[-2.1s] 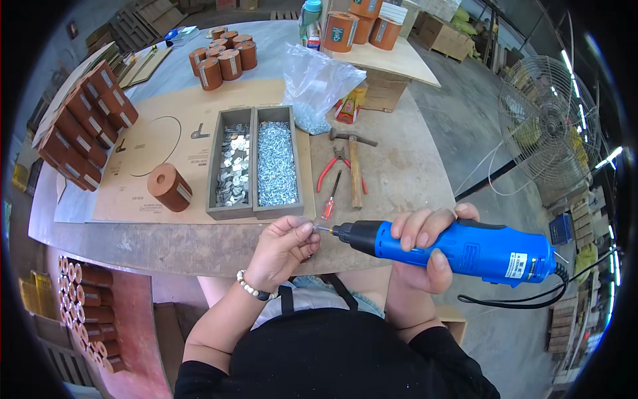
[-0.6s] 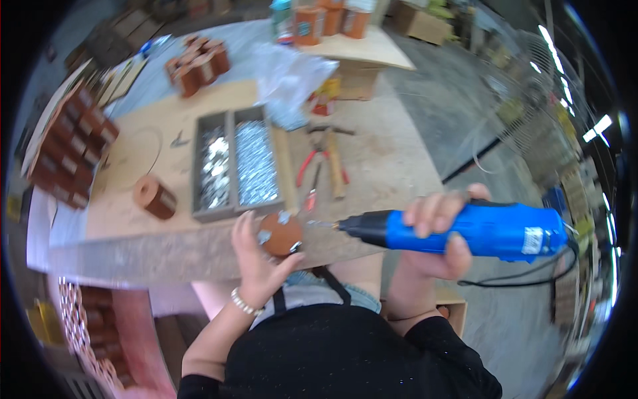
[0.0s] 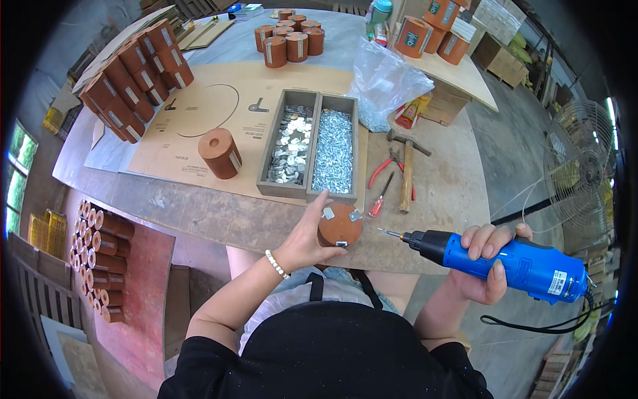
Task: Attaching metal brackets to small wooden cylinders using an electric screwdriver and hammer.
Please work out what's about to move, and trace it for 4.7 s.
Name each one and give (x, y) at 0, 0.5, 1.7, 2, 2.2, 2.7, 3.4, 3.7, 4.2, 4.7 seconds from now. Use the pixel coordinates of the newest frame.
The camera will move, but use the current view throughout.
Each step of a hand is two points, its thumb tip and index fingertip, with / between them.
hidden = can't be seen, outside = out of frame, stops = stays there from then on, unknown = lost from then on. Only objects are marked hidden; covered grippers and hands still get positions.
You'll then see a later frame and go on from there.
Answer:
blue electric screwdriver: (503, 262) (503, 260) (517, 265) (517, 272) (501, 262) (494, 258) (472, 246) (460, 238) (454, 233) (450, 221)
small silver screw: (382, 230) (384, 230) (404, 235) (409, 236) (385, 236) (376, 236) (351, 235) (344, 235) hidden hidden
left hand: (338, 247)/(323, 188) (287, 162)/(292, 159) (296, 181)/(294, 175) (347, 216)/(349, 211) (344, 234)/(346, 228) (336, 247)/(340, 231) stops
right hand: (497, 269)/(527, 217) (493, 270)/(521, 218) (468, 259)/(507, 220) (505, 279)/(535, 227) (497, 268)/(524, 217) (488, 265)/(516, 212) (442, 251)/(471, 199) (411, 240)/(446, 195) (390, 235)/(426, 193) (372, 228)/(404, 180)

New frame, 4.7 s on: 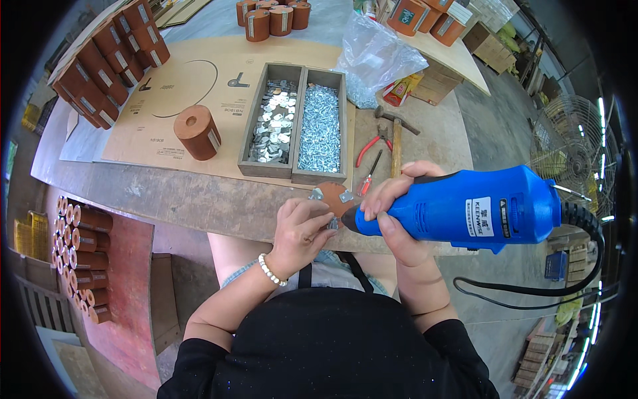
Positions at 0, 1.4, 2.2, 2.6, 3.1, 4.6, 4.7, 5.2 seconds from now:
blue electric screwdriver: (459, 208) (447, 192) (446, 202) (468, 185) (427, 185) stops
wooden-handled hammer: (397, 146) (397, 146) (397, 146) (397, 146) (397, 146) (438, 176) (417, 201) (388, 212)
left hand: (328, 232)/(330, 217) (329, 233)/(331, 218) (329, 232)/(329, 217) (327, 231)/(330, 215) (324, 235)/(324, 220) (334, 231)/(304, 178) (336, 230)/(307, 180) (335, 231)/(310, 184)
right hand: (375, 214)/(409, 163) (365, 209)/(391, 165) (357, 220)/(379, 165) (461, 178)/(466, 153) (420, 175)/(428, 177) (431, 214)/(438, 194) (425, 237)/(434, 212) (399, 253)/(405, 219)

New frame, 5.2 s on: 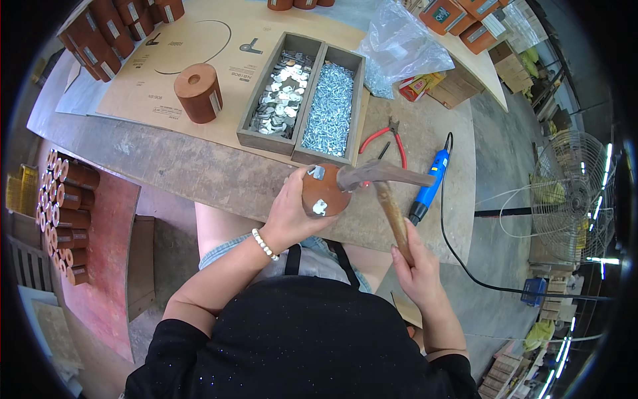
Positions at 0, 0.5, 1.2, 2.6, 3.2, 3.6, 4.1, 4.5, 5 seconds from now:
wooden-handled hammer: (392, 209) (419, 212) (383, 214) (412, 152) (404, 150) stops
left hand: (330, 218)/(311, 165) (331, 216)/(311, 166) (331, 216)/(313, 165) (327, 176)/(316, 165) (307, 171)/(319, 161) (307, 183)/(318, 162) (311, 199)/(308, 167) (318, 204)/(311, 168) (320, 215)/(313, 170)
right hand: (394, 254)/(407, 220) (403, 255)/(421, 220) (384, 256)/(396, 225) (404, 152)/(403, 153) (339, 196)/(346, 181) (352, 177)/(356, 171) (324, 198)/(328, 167) (328, 205)/(332, 173) (328, 195)/(330, 167)

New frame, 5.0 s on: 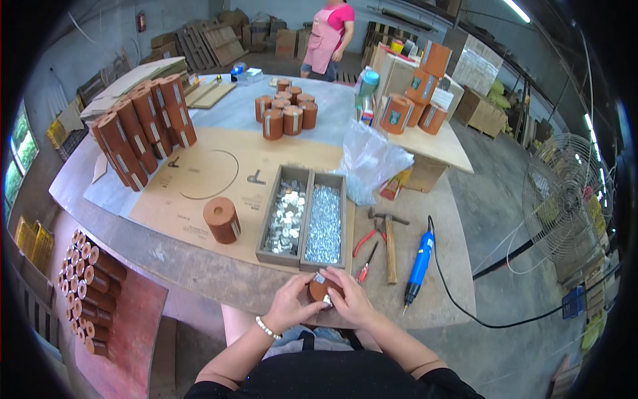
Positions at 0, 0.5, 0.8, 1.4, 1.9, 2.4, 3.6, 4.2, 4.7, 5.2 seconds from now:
brown wooden cylinder with brackets: (322, 289) (325, 286) (325, 290) (323, 299) (319, 302) (324, 299) stops
left hand: (326, 306)/(314, 274) (328, 308)/(315, 269) (322, 310)/(319, 272) (323, 285)/(314, 275) (321, 283)/(312, 282) (328, 284)/(318, 275) (336, 317)/(320, 275) stops
right hand: (330, 290)/(327, 270) (322, 274)/(317, 265) (322, 278)/(321, 271) (325, 271)/(324, 268) (320, 277)/(318, 272) (329, 282)/(324, 270) (337, 298)/(333, 281) (341, 307)/(336, 286) (336, 309)/(335, 287) (336, 304)/(330, 283)

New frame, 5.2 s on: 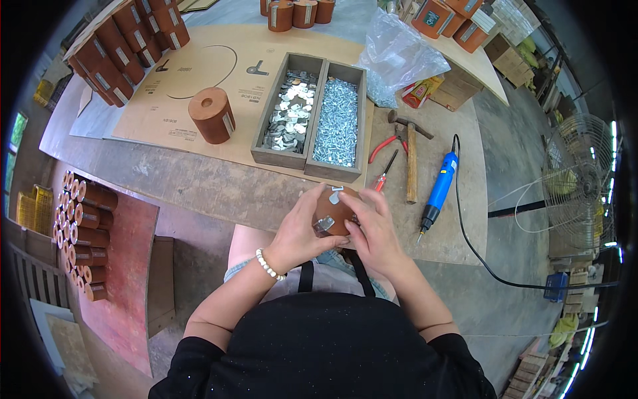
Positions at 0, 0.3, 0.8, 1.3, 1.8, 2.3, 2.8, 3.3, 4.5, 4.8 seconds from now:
brown wooden cylinder with brackets: (335, 212) (332, 211) (322, 217) (331, 209) (329, 212) (320, 213) (330, 232) (331, 230) (339, 219) (343, 219)
left hand: (342, 239)/(323, 180) (341, 241)/(310, 175) (336, 245)/(313, 182) (338, 237)/(319, 181) (339, 240)/(318, 174) (329, 239)/(310, 177) (313, 254)/(316, 194) (331, 233)/(322, 184) (342, 247)/(350, 208) (344, 245)/(354, 218)
right hand: (348, 222)/(344, 195) (328, 197)/(330, 181) (321, 199)/(332, 194) (333, 211)/(336, 185) (324, 193)/(326, 185) (316, 197)/(318, 187) (332, 211)/(341, 208) (362, 227)/(354, 220) (359, 237)/(356, 220) (363, 231)/(364, 221)

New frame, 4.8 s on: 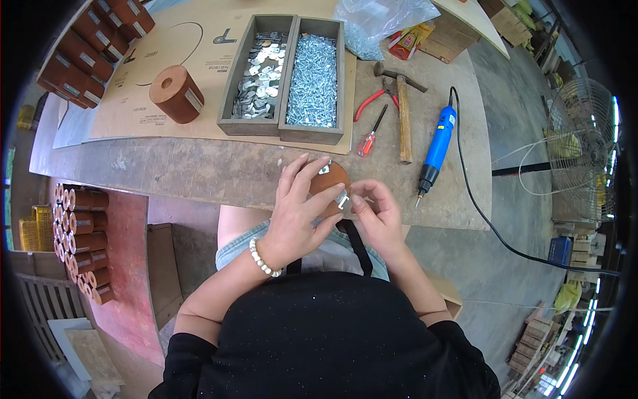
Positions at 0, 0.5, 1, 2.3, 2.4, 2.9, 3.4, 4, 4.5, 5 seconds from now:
left hand: (331, 217)/(339, 186) (329, 212)/(336, 184) (327, 212)/(337, 189) (329, 213)/(324, 176) (329, 213)/(324, 176) (333, 214)/(331, 181) (331, 209)/(329, 184) (330, 211)/(323, 180) (334, 221)/(329, 182) (341, 222)/(332, 182)
right hand: (352, 199)/(352, 188) (351, 192)/(350, 183) (349, 186)/(347, 179) (345, 202)/(349, 176) (345, 207)/(347, 181) (354, 201)/(352, 186) (345, 200)/(347, 191) (343, 180)/(344, 171) (357, 212)/(340, 185) (348, 212)/(339, 185)

